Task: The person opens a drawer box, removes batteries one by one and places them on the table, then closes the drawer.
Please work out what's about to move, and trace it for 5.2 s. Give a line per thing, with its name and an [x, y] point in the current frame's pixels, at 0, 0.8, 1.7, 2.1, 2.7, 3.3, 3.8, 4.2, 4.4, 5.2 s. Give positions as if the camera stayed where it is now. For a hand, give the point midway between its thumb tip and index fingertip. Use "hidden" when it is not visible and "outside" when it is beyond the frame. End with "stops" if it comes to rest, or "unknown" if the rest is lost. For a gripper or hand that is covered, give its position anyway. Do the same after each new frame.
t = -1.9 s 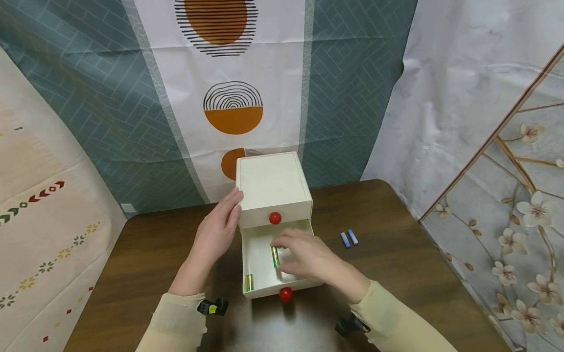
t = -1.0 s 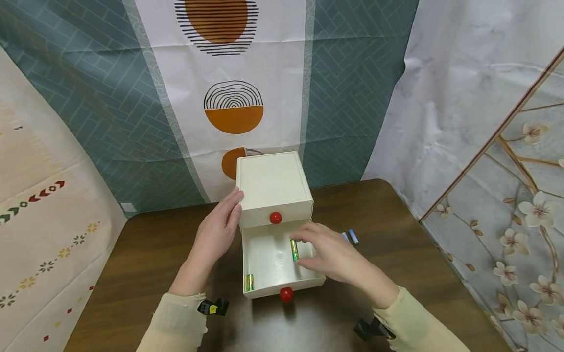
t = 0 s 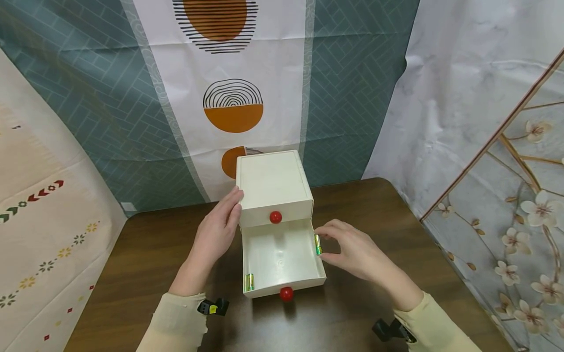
green and gold battery: [318, 245] [334, 244] [348, 249] [353, 254] [356, 260] stops
right hand: [315, 247] [331, 245] [345, 250] [350, 254] [353, 261] stops

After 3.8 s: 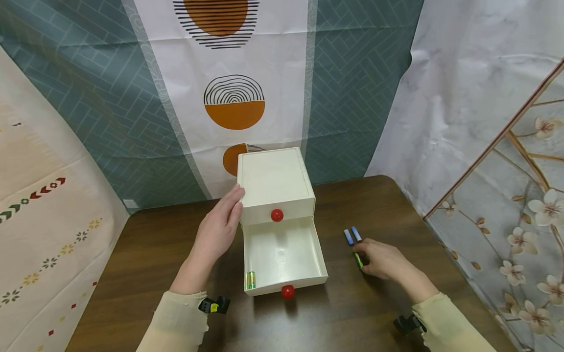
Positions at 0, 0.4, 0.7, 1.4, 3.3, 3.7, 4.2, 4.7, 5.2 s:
right hand: [356, 261] [356, 261] [356, 261] [355, 261] [352, 246] [345, 243] [337, 242] [325, 242] [310, 246]

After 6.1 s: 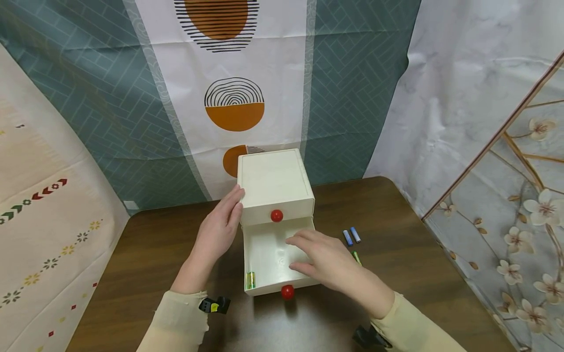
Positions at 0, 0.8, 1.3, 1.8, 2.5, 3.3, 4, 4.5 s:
right hand: [286, 255] [266, 263] [260, 267] [256, 270] [251, 277] stops

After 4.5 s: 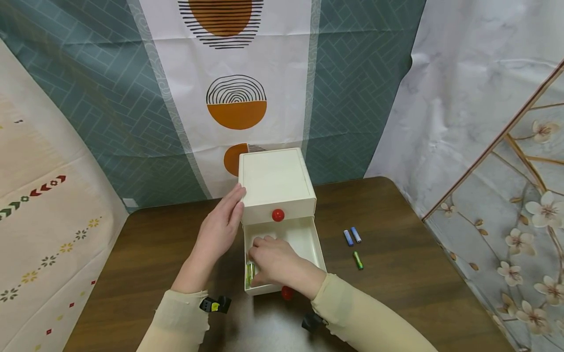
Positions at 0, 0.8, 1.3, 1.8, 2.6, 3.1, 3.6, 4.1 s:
green and gold battery: [250, 272] [250, 270] [251, 268] [253, 264] [262, 259] [270, 257] [283, 254] [299, 250]
right hand: [250, 276] [250, 275] [251, 272] [255, 268] [260, 262] [268, 259] [280, 255] [297, 254]

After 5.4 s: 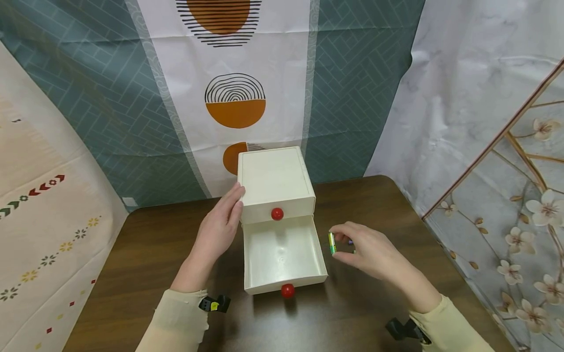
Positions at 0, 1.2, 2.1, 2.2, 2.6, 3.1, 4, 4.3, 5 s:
green and gold battery: [332, 244] [360, 242] [367, 250] [367, 251] [367, 253] stops
right hand: [331, 248] [357, 245] [365, 251] [365, 252] [365, 255] [363, 256] stops

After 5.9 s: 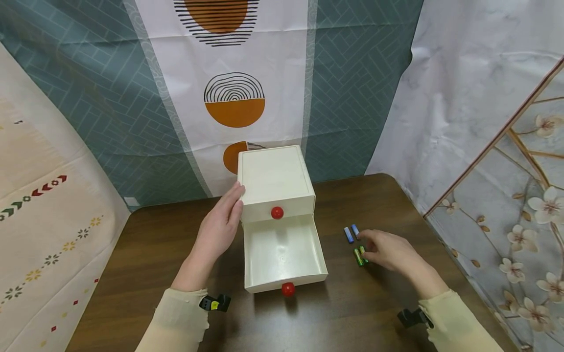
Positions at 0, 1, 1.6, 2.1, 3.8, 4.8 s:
right hand: [358, 249] [345, 245] [337, 252] [331, 264] [299, 294] [291, 294]

